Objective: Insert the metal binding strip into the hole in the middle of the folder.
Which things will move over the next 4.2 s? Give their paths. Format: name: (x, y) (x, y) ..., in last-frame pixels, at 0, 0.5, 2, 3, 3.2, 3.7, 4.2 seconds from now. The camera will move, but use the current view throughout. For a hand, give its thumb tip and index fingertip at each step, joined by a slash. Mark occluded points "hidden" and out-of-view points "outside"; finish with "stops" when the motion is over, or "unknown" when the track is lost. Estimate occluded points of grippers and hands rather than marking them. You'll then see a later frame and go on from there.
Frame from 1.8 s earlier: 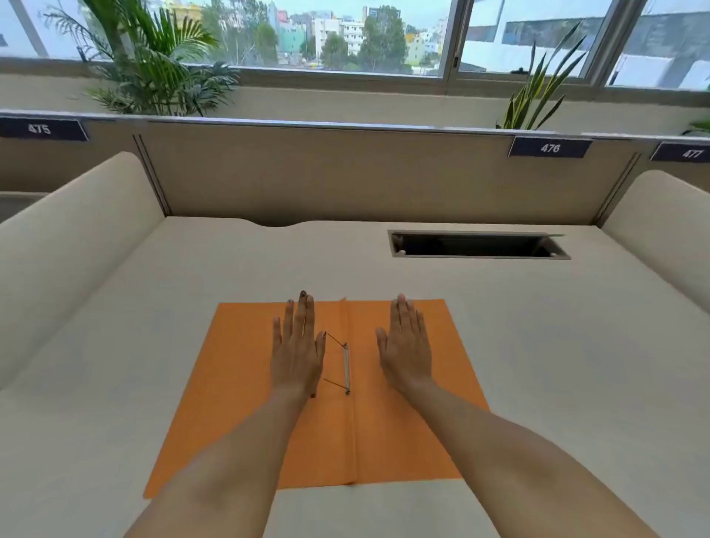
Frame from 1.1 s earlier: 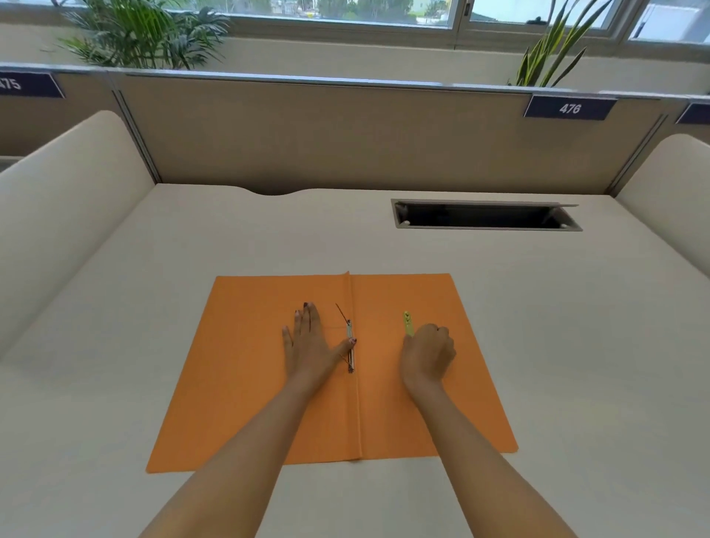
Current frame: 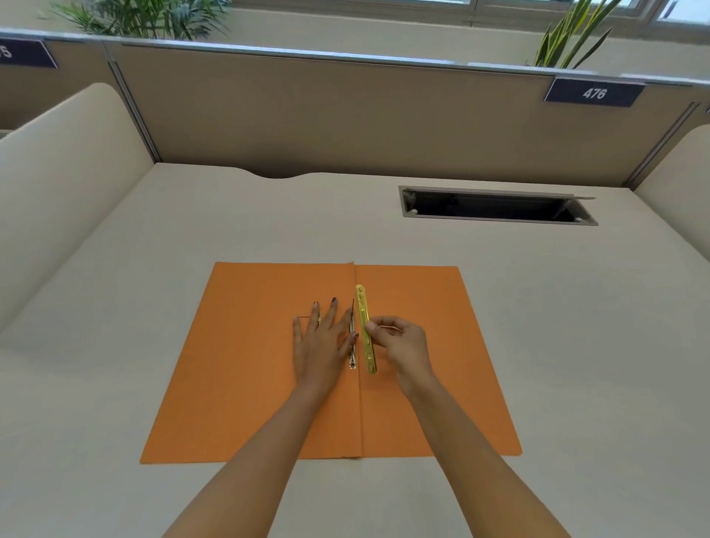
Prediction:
gold metal binding strip: (366, 328) (359, 326) (361, 325) (353, 327) (352, 329) (347, 339) (350, 345)
left hand: (354, 331)/(348, 305) (352, 331)/(349, 307) (352, 351)/(352, 363) (353, 346)/(353, 360) (352, 345)/(352, 360) (336, 350)/(339, 350) (346, 346)/(344, 328)
right hand: (366, 326)/(368, 325) (359, 323)/(362, 324) (356, 326)/(365, 325) (350, 329)/(357, 328) (350, 330)/(357, 328) (349, 336)/(352, 337) (361, 334)/(367, 336)

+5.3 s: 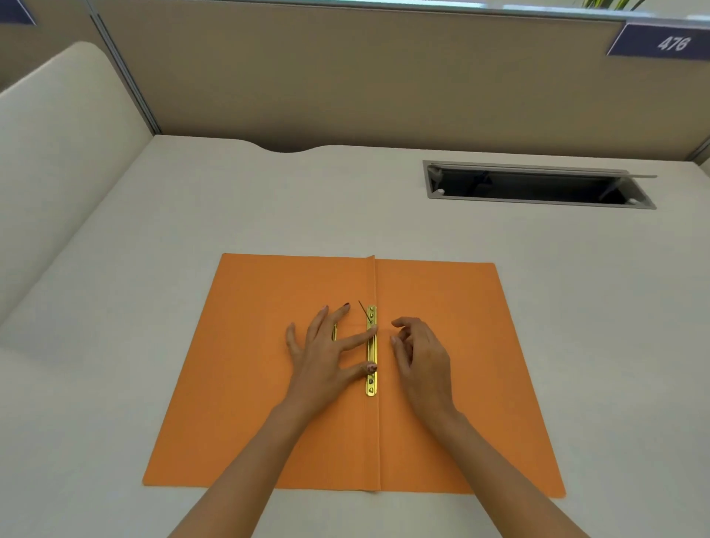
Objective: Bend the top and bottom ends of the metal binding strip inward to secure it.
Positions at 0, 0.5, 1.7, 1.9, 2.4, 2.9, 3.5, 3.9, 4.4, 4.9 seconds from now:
right hand: (395, 337)/(393, 324) (374, 322)/(376, 310) (381, 312)/(382, 310) (379, 310)/(379, 309) (369, 304)/(369, 303) (368, 300)/(370, 298) (383, 306)/(376, 296) (384, 328)/(377, 324) (367, 382)/(370, 374) (388, 386)/(386, 389)

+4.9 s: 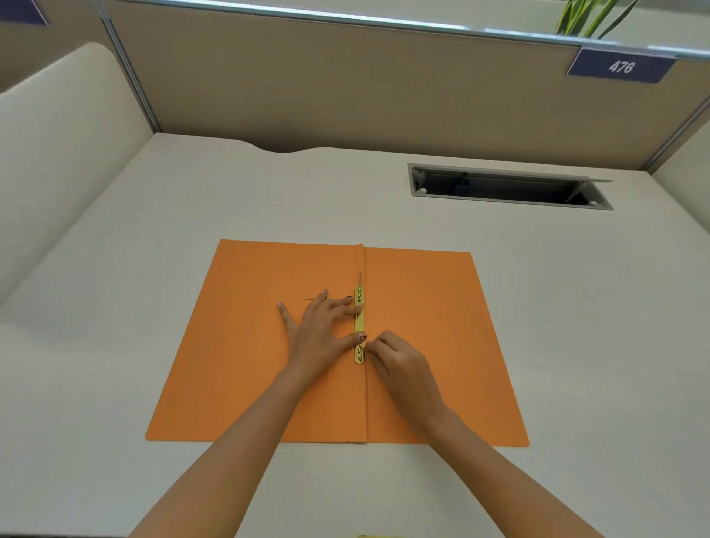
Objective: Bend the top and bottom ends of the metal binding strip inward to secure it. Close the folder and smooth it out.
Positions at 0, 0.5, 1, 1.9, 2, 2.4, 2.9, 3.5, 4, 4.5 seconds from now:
left hand: (368, 330)/(363, 305) (365, 328)/(362, 306) (367, 329)/(361, 305) (368, 330)/(362, 306) (368, 329)/(362, 306) (368, 330)/(362, 306) (367, 331)/(362, 305) (249, 332)/(215, 318) (170, 342)/(169, 331) (237, 276)/(257, 253)
right hand: (373, 353)/(371, 355) (369, 365)/(364, 364) (373, 349)/(372, 355) (378, 385)/(366, 361) (375, 387)/(365, 361) (369, 394)/(358, 389) (370, 374)/(371, 378) (365, 359)/(365, 342) (370, 357)/(364, 344) (392, 327)/(377, 342)

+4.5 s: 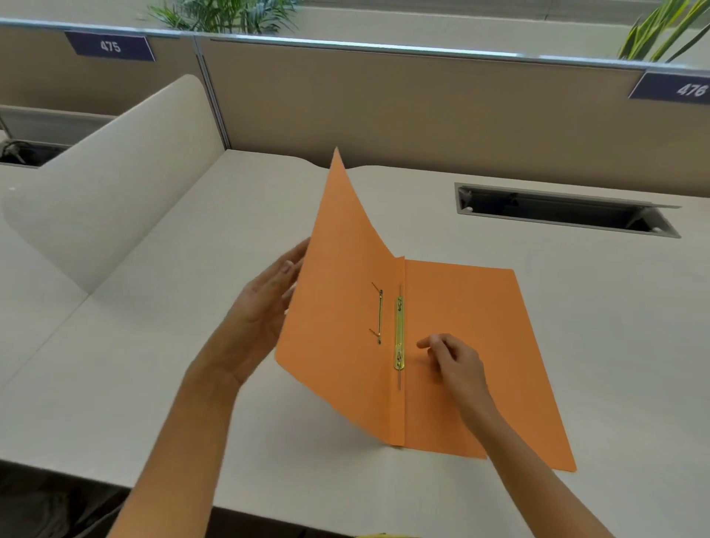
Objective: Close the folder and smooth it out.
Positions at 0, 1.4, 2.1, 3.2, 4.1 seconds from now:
orange folder: (399, 338) (470, 352) (463, 350) (405, 210) (406, 199)
left hand: (298, 271)/(315, 253) (414, 354)/(408, 336) (396, 350)/(387, 328) (355, 216)/(348, 202) (374, 240)/(365, 212)
right hand: (434, 335)/(417, 349) (538, 376)/(564, 376) (527, 371)/(546, 362) (451, 224)/(459, 220) (418, 245)/(427, 226)

